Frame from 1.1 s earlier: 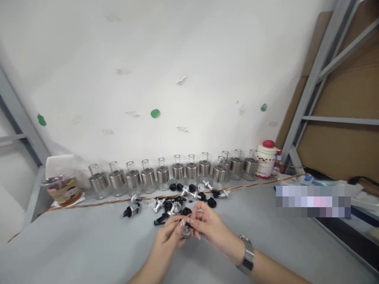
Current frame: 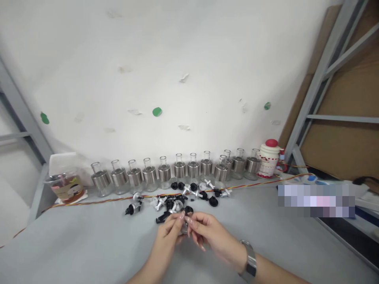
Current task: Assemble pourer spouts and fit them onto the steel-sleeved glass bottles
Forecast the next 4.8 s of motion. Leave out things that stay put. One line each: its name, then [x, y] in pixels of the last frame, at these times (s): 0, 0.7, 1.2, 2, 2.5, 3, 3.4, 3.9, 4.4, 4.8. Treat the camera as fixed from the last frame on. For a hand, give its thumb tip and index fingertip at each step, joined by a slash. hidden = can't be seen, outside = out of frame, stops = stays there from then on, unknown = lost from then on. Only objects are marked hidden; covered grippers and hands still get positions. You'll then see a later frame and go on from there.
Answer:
right hand: [189, 218]/[191, 232] [191, 225]/[196, 232] [191, 225]/[197, 233] [191, 225]/[197, 233] [191, 219]/[194, 231] [192, 224]/[197, 230] [193, 227]/[196, 231] [191, 221]/[194, 233] [191, 219]/[192, 232] [187, 222]/[189, 235]

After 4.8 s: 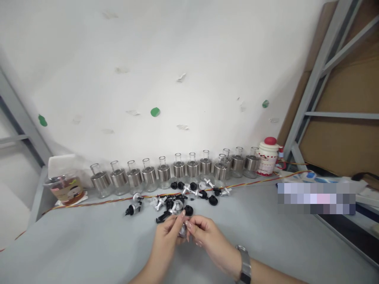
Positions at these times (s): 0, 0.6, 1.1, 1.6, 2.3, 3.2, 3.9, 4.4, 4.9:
silver pourer spout with black lever: [183, 230] [183, 228] [183, 228] [184, 231] [175, 221] [147, 203] hidden hidden hidden
black ribbed stopper: [213, 200] [213, 200] [213, 200] [213, 200] [213, 200] [213, 200] [212, 200] [206, 209] [202, 205]
left hand: [186, 215]/[191, 220] [182, 209]/[190, 218] [180, 207]/[189, 219] [181, 210]/[189, 225] [172, 204]/[181, 212] [156, 204]/[149, 200] [165, 206]/[164, 193] [156, 210]/[160, 200] [161, 204]/[161, 198]
right hand: [186, 221]/[189, 235] [188, 220]/[192, 228] [187, 220]/[195, 222] [184, 227]/[195, 220] [197, 201]/[206, 209] [199, 213]/[203, 209] [208, 202]/[210, 198] [203, 210]/[204, 209] [200, 202]/[200, 203]

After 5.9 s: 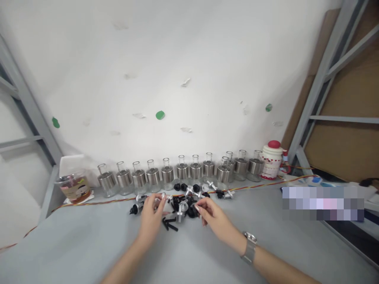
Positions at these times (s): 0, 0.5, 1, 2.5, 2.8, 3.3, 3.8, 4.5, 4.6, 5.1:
black ribbed stopper: [195, 210] [197, 209] [204, 203] [191, 221] [190, 222] [188, 221] [181, 213] [194, 225] stops
silver pourer spout: [180, 215] [180, 215] [202, 241] [187, 217] [186, 217] [185, 218] [181, 220] hidden hidden hidden
left hand: [165, 198]/[165, 200] [177, 204]/[178, 203] [200, 250]/[207, 238] [196, 228]/[194, 213] [194, 227]/[193, 215] [190, 228]/[192, 214] [178, 204]/[188, 211] [192, 218]/[196, 213] stops
right hand: [197, 206]/[198, 207] [199, 203]/[199, 208] [205, 197]/[206, 201] [198, 229]/[189, 221] [198, 230]/[190, 222] [197, 233]/[193, 225] [195, 222]/[194, 221] [196, 215]/[192, 223] [196, 217]/[192, 225] [194, 218]/[191, 226]

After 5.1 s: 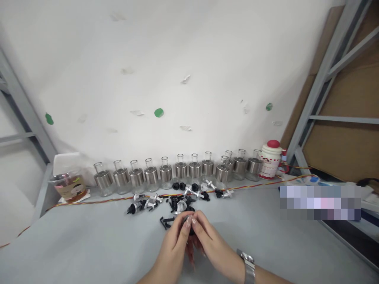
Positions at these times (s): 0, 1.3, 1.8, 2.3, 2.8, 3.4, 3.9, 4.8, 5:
black ribbed stopper: [191, 229] [189, 225] [190, 224] [191, 223] [193, 230] [188, 222] [179, 215] [182, 226] [178, 224]
silver pourer spout: hidden hidden hidden hidden hidden hidden [178, 223] [186, 221] [184, 219]
right hand: [193, 219]/[189, 227] [192, 218]/[188, 226] [192, 221]/[187, 228] [192, 213]/[184, 217] [191, 216]/[191, 227] [195, 207]/[194, 223] [210, 202]/[207, 198] [207, 202]/[205, 200] [208, 201]/[204, 201]

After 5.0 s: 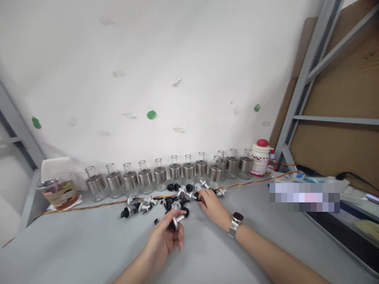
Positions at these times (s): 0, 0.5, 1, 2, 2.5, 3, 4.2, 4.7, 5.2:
black ribbed stopper: [172, 226] [173, 226] [178, 229] [177, 232] [175, 237] [175, 241] hidden hidden [165, 223]
silver pourer spout: [178, 220] [179, 219] [182, 223] [182, 224] [182, 225] [181, 225] [149, 212] [150, 209] [166, 216]
small black spout lever: hidden hidden hidden hidden hidden hidden [167, 207] [175, 204] [184, 200]
left hand: [175, 210]/[184, 212] [177, 213]/[185, 213] [182, 217]/[186, 217] [186, 225]/[186, 231] [178, 217]/[181, 221] [180, 219]/[181, 219] [150, 198]/[150, 199] [153, 199]/[155, 199] [164, 204]/[171, 208]
right hand: [202, 201]/[198, 201] [202, 203]/[197, 202] [204, 203]/[197, 201] [188, 207]/[190, 209] [188, 213]/[191, 210] [185, 215]/[191, 211] [171, 206]/[170, 207] [166, 207]/[165, 206] [184, 198]/[186, 200]

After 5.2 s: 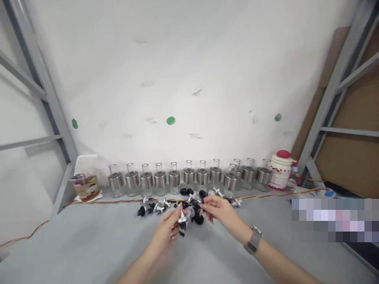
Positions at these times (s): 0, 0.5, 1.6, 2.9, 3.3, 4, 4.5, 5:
black ribbed stopper: [182, 226] [197, 228] hidden hidden hidden hidden hidden hidden
silver pourer spout: [183, 219] [194, 223] [201, 228] [199, 228] [201, 231] [205, 235] [207, 240] [174, 214]
small black spout lever: [200, 205] [201, 215] [201, 224] [198, 224] [197, 225] [199, 227] [200, 231] hidden
left hand: [182, 207]/[188, 211] [191, 215]/[195, 217] [199, 223]/[202, 227] [196, 223]/[201, 226] [197, 221]/[199, 228] [198, 222]/[200, 228] [198, 225]/[202, 226] [177, 205]/[174, 214]
right hand: [200, 203]/[201, 205] [209, 211]/[207, 213] [203, 221]/[201, 213] [201, 219]/[199, 215] [201, 219]/[195, 219] [203, 216]/[194, 219] [203, 219]/[191, 226] [206, 211]/[196, 213]

